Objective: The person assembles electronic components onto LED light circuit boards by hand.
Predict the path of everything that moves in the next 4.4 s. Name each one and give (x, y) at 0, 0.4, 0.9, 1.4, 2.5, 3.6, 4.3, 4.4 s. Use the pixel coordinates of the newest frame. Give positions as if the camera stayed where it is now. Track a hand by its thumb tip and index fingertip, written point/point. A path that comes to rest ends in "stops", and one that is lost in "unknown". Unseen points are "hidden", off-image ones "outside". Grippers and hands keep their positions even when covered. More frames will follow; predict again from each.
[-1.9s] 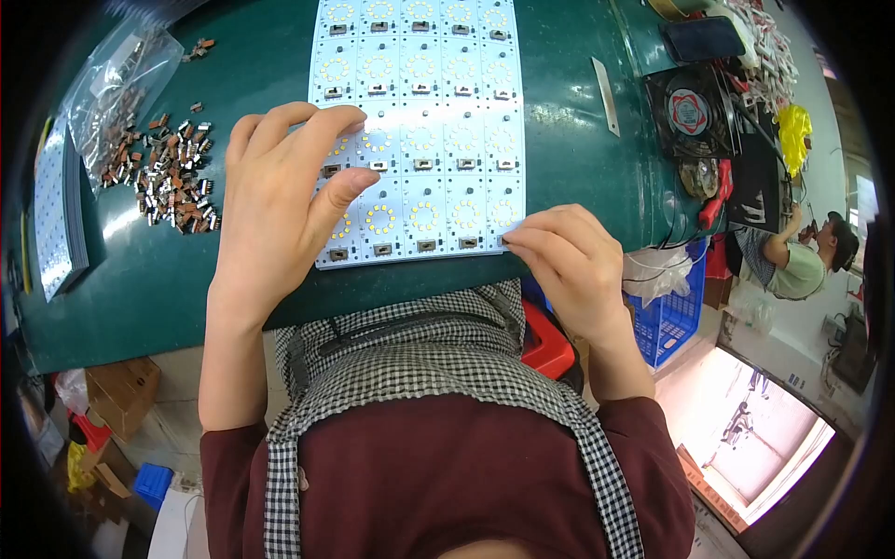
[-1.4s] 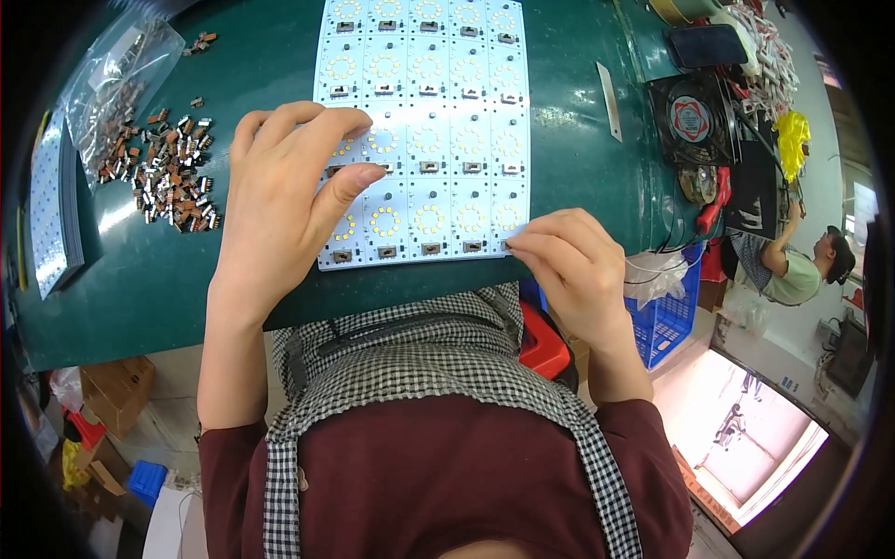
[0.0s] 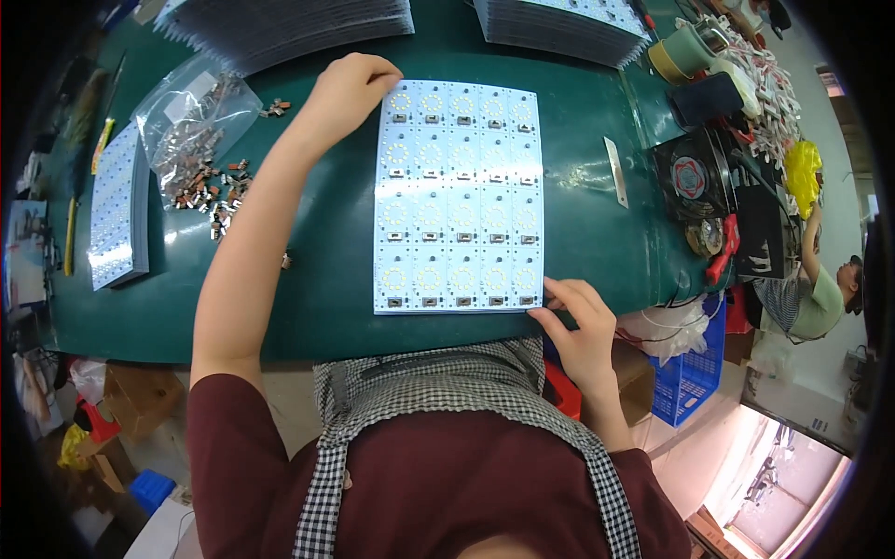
LED circuit board panel: (460, 193) (460, 195) (495, 183) (610, 29) outside outside outside outside
small slide switch: (527, 300) (520, 301) (572, 300) hidden hidden hidden hidden hidden
left hand: (392, 79)/(393, 75) (394, 79)/(391, 76) (389, 65)/(391, 71) outside outside outside outside outside
right hand: (531, 312)/(543, 278) (526, 307)/(541, 282) (577, 303)/(592, 277) (722, 59)/(706, 53) outside outside/(626, 6) outside outside

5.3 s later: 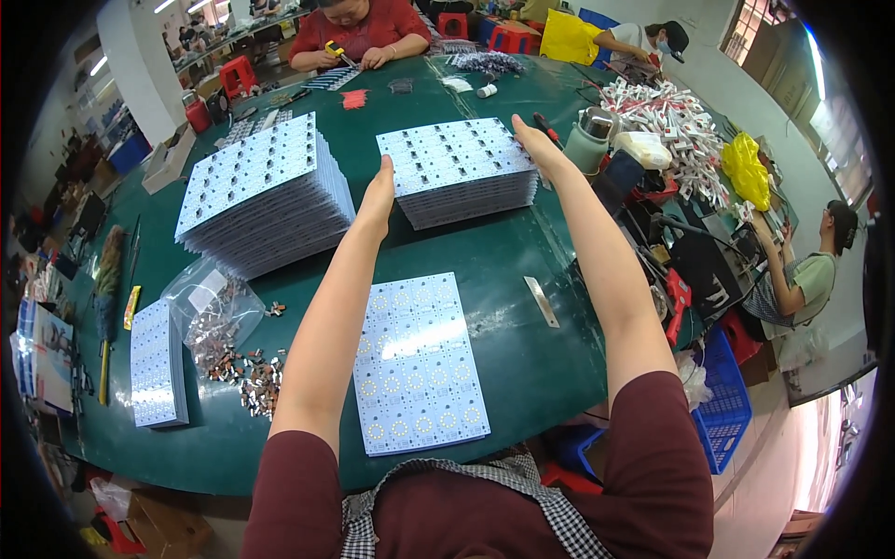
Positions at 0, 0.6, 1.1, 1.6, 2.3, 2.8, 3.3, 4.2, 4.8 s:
LED circuit board panel: (454, 154) (438, 160) stops
small slide switch: hidden hidden hidden (328, 387) (359, 317) (362, 320) (354, 322) stops
small slide switch: hidden hidden hidden hidden hidden hidden (323, 371) (397, 312) (394, 317)
left hand: (384, 153)/(394, 165) (385, 261)/(381, 232) (305, 381)/(291, 359) (341, 391)/(325, 387) (295, 368)/(289, 361) (301, 365)/(295, 362) (329, 378)/(318, 363) (294, 371)/(281, 362) (296, 371)/(295, 370)
right hand: (507, 111)/(511, 126) (495, 147)/(489, 144) (421, 392)/(404, 371) (357, 388)/(351, 376) (382, 318)/(376, 313) (384, 315)/(376, 312) (374, 324)/(369, 317) (409, 312)/(400, 305) (403, 317)/(400, 312)

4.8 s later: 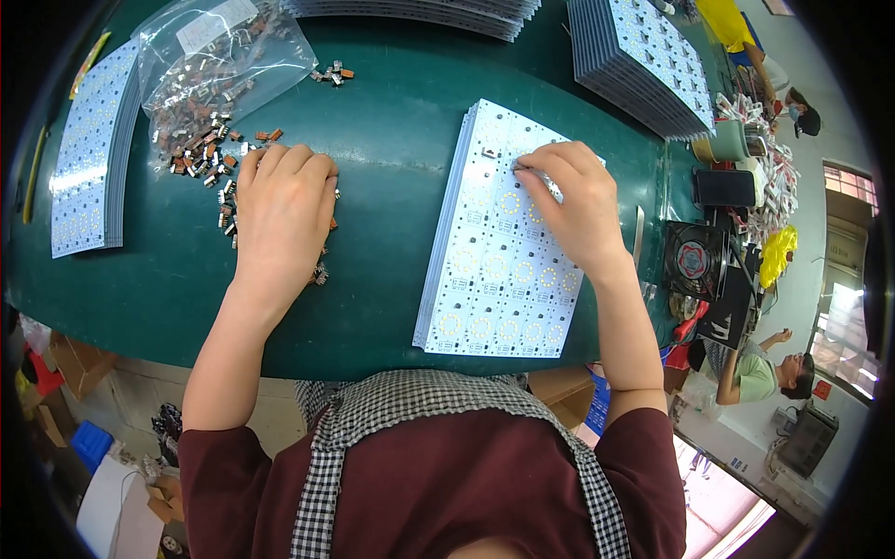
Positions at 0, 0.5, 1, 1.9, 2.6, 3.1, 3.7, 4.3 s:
small slide switch: (517, 166) (521, 156) (498, 221) (521, 163) stops
small slide switch: hidden hidden hidden hidden (405, 221) (409, 221) (433, 242) hidden
left hand: (326, 178)/(325, 175) (333, 177)/(326, 176) (435, 261)/(439, 213) (331, 198)/(331, 183) (403, 230)/(410, 212) (407, 229)/(416, 212) (427, 251)/(441, 205) (441, 291)/(457, 247)
right hand: (528, 173)/(528, 164) (528, 167)/(530, 153) (506, 211)/(493, 206) (532, 169)/(529, 158) (531, 166)/(528, 159) (532, 167)/(527, 155) (531, 179)/(527, 162) (474, 276)/(458, 254)

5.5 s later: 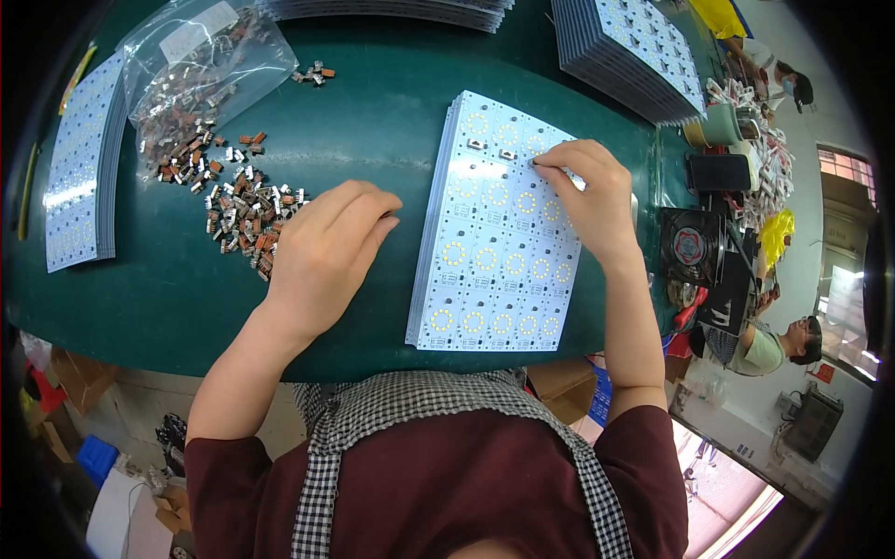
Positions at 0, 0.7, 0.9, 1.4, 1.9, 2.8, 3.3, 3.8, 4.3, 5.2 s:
small slide switch: (389, 214) (404, 221) (407, 221) (408, 222) (410, 223) (440, 266) (557, 167) (555, 174) stops
left hand: (386, 221)/(388, 205) (394, 230)/(401, 212) (394, 227)/(404, 210) (394, 229)/(404, 212) (395, 231)/(403, 213) (425, 271)/(448, 237) (341, 204)/(323, 163) (354, 211)/(357, 200) (368, 221)/(371, 207) (433, 298)/(477, 254)
right hand: (545, 169)/(543, 164) (544, 172)/(544, 162) (545, 172)/(542, 164) (546, 172)/(540, 164) (548, 175)/(541, 165) (451, 253)/(434, 241) (562, 182)/(555, 165) (567, 179)/(565, 169) (553, 179)/(554, 172) (479, 285)/(471, 269)

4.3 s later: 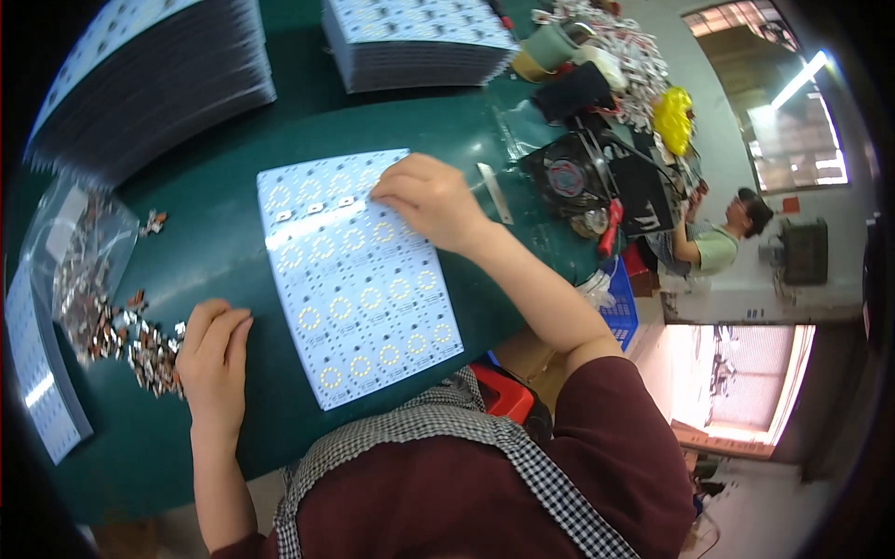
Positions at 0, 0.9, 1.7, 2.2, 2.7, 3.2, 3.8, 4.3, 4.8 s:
small slide switch: hidden (336, 329) (402, 188) (402, 190) (400, 193) stops
small slide switch: hidden hidden hidden (225, 329) (289, 337) (314, 355) (305, 272) (305, 274) (300, 279)
left hand: (240, 325)/(235, 314) (314, 366)/(309, 319) (228, 343)/(216, 338) (222, 336)/(219, 320) (281, 350)/(268, 313) (315, 370)/(295, 318) (195, 331)/(191, 325) (193, 325)/(189, 321) (232, 335)/(215, 306)
right hand: (383, 199)/(378, 194) (341, 338)/(328, 327) (412, 191)/(408, 183) (414, 191)/(407, 184) (383, 230)/(364, 196) (332, 359)/(316, 349) (319, 271)/(311, 265) (319, 275)/(309, 266) (308, 313)/(295, 301)

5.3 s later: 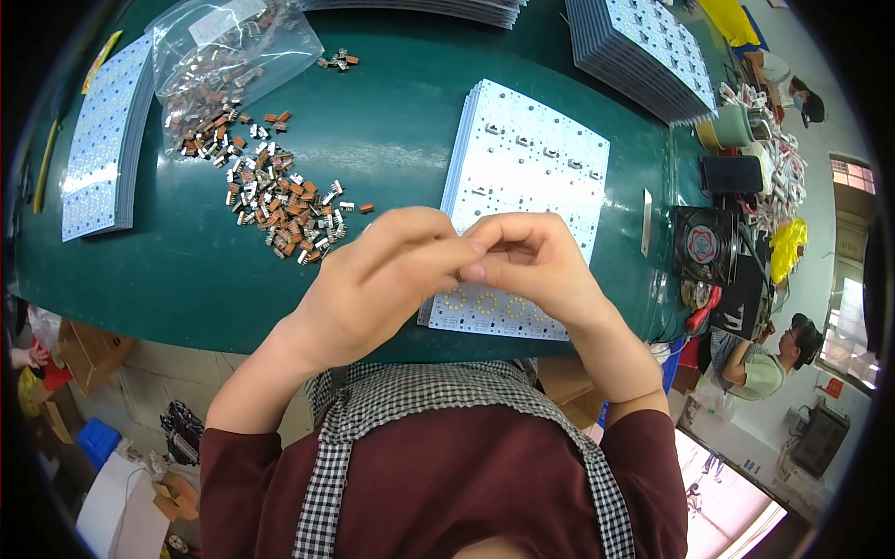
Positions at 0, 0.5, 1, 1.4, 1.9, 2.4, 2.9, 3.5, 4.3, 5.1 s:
small slide switch: (460, 273) (524, 199) (511, 199) stops
small slide switch: (366, 208) (366, 208) (376, 216) (446, 246) (471, 276) (538, 207) stops
small slide switch: hidden hidden hidden hidden (368, 230) (364, 225) (431, 240) (534, 229) (563, 218) (569, 219)
small slide switch: hidden hidden hidden hidden hidden hidden hidden hidden (421, 222) (499, 278)
left hand: (436, 280)/(478, 250) (375, 227)/(367, 184) (371, 218)/(370, 211) (431, 255)/(439, 236) (461, 281)/(471, 242) (349, 235)/(349, 216) (412, 250)/(407, 233) (421, 246)/(419, 200) (404, 237)/(406, 215) (477, 287)/(488, 265)
right hand: (466, 271)/(454, 261) (528, 209)/(527, 194) (521, 205)/(521, 195) (519, 216)/(517, 198) (487, 285)/(484, 264) (546, 215)/(550, 207) (545, 220)/(550, 206) (542, 238)/(540, 220) (571, 225)/(571, 216) (507, 285)/(501, 264)

